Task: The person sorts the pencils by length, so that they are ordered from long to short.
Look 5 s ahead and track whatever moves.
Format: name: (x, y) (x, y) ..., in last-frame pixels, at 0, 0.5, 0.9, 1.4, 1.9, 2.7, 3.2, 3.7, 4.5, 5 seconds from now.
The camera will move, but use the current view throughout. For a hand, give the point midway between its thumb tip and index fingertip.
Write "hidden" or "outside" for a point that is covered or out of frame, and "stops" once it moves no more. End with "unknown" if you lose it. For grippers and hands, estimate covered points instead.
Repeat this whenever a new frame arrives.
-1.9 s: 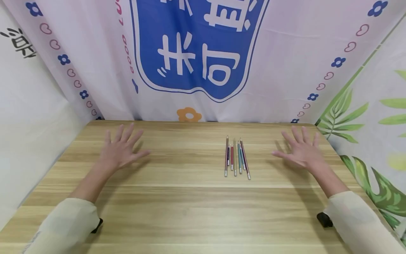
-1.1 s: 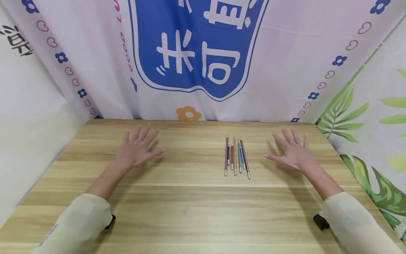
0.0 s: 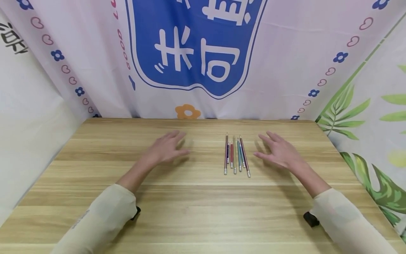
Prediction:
long red and black striped pencil: (226, 154) (226, 154) (226, 154) (226, 154) (226, 154) (226, 153) (223, 151) (217, 148) (204, 145) (188, 141)
left hand: (181, 140) (195, 144) (204, 148) (213, 152) (218, 154) (221, 163) (215, 164) (208, 161) (197, 154) (180, 150)
right hand: (252, 143) (249, 145) (248, 145) (247, 149) (246, 152) (244, 159) (243, 159) (242, 160) (240, 164) (240, 164)

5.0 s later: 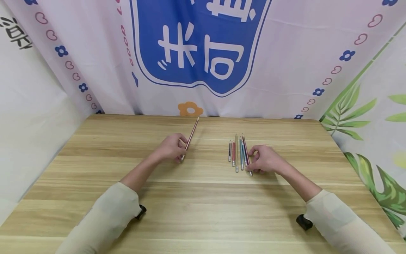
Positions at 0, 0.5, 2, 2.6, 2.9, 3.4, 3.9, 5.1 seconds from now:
long red and black striped pencil: (190, 139) (172, 138) (136, 138) (132, 145) (131, 149) (131, 150) stops
long red and black striped pencil: (247, 155) (247, 154) (251, 152) (246, 144) (240, 143) (227, 144) (219, 144) (206, 141)
left hand: (182, 148) (164, 148) (129, 146) (125, 152) (124, 155) (122, 157) (121, 159) (128, 145)
right hand: (242, 162) (242, 162) (246, 159) (242, 151) (237, 151) (225, 151) (217, 152) (203, 151)

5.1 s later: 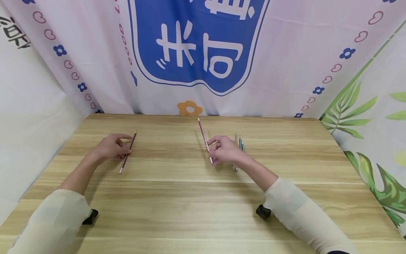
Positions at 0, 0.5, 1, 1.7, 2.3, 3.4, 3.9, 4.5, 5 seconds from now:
long red and black striped pencil: (205, 140) (197, 142) (190, 143) (183, 144) (177, 144) (164, 147) (159, 149) (152, 150) (147, 151)
right hand: (202, 150) (194, 152) (187, 153) (181, 153) (175, 154) (162, 157) (156, 159) (149, 160) (144, 161)

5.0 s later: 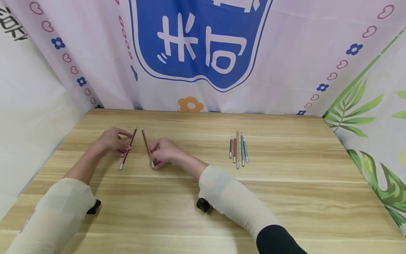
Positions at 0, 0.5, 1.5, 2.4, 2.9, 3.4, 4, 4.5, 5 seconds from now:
right hand: (145, 157) (142, 156) (139, 154) (140, 157) (138, 152) (136, 153) (132, 154) stops

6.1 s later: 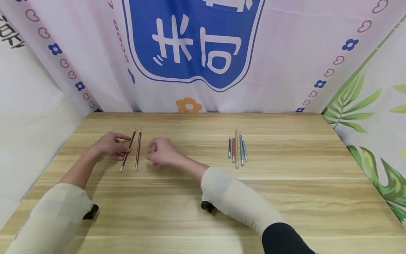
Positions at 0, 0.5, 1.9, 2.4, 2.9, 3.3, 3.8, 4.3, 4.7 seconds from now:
left hand: (125, 145) (124, 144) (173, 137) (191, 141) (208, 146) (219, 148) (231, 146) stops
right hand: (141, 152) (149, 156) (195, 144) (209, 141) (222, 141) (230, 140) (239, 139) stops

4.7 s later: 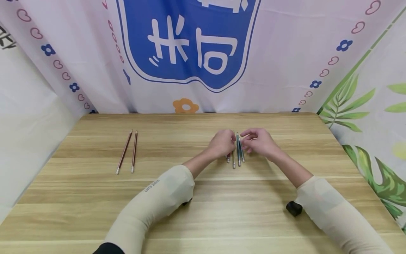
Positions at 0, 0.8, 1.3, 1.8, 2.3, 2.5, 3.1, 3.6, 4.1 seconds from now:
yellow pencil: (233, 150) (232, 151) (231, 150) (228, 148) (220, 149) (217, 149) (202, 146) (186, 144) (178, 145)
left hand: (227, 144) (228, 142) (229, 142) (227, 141) (223, 139) (221, 139) (208, 136) (195, 134) (185, 134)
right hand: (236, 140) (236, 138) (238, 138) (237, 141) (235, 141) (234, 141) (234, 141) (230, 141) (227, 144)

